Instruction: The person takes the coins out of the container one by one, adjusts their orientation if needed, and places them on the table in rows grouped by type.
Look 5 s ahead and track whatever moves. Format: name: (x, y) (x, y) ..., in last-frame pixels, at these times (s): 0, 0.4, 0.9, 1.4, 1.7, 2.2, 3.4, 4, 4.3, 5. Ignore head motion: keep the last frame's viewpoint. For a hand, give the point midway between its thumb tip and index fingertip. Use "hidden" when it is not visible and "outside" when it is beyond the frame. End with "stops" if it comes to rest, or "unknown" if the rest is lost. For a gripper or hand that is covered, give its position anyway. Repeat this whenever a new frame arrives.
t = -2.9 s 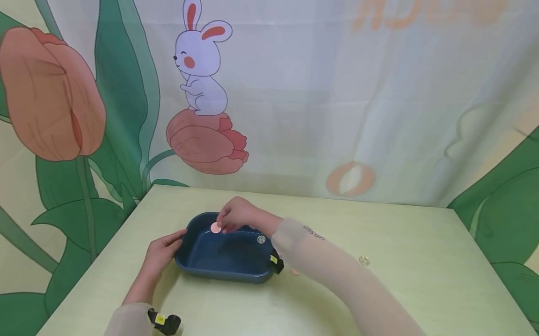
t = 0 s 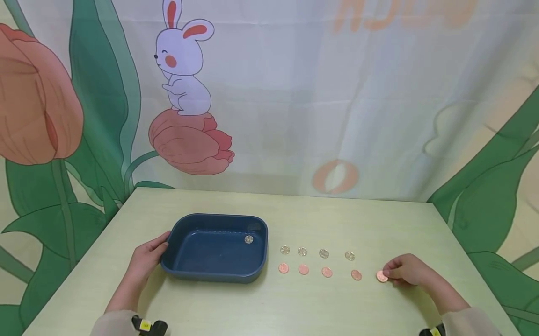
pale gold coin: (248, 239) (248, 239) (248, 239) (248, 239) (248, 239) (248, 239) (248, 239) (248, 239) (237, 247) (220, 253)
right hand: (374, 265) (378, 265) (379, 265) (379, 265) (380, 263) (351, 241) (249, 220) (246, 229) (244, 235) (225, 240)

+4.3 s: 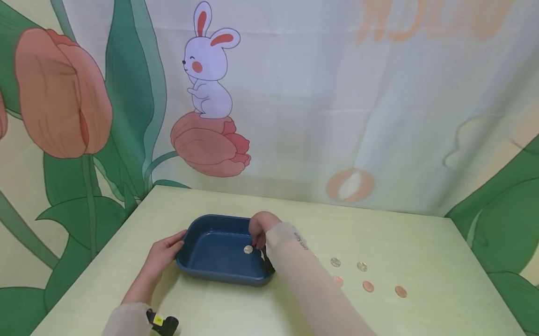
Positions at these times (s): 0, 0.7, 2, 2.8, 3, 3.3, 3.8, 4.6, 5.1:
pale gold coin: (248, 249) (232, 254) (224, 248) (220, 248) (219, 248) (219, 249) (216, 232) (265, 226) (319, 236)
right hand: (256, 237) (238, 242) (226, 242) (224, 241) (224, 240) (222, 240) (220, 226) (267, 219) (316, 229)

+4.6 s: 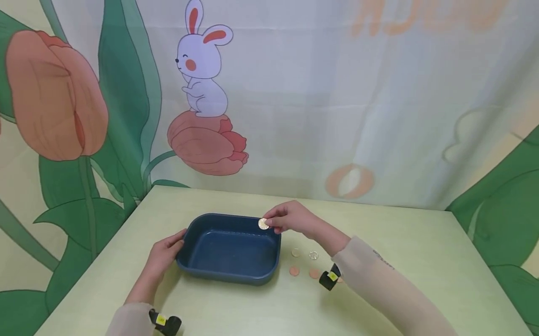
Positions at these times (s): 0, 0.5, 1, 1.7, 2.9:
pale gold coin: (264, 224) (318, 233) (368, 248) (397, 262) hidden
right hand: (265, 217) (315, 226) (363, 242) (389, 252) unknown

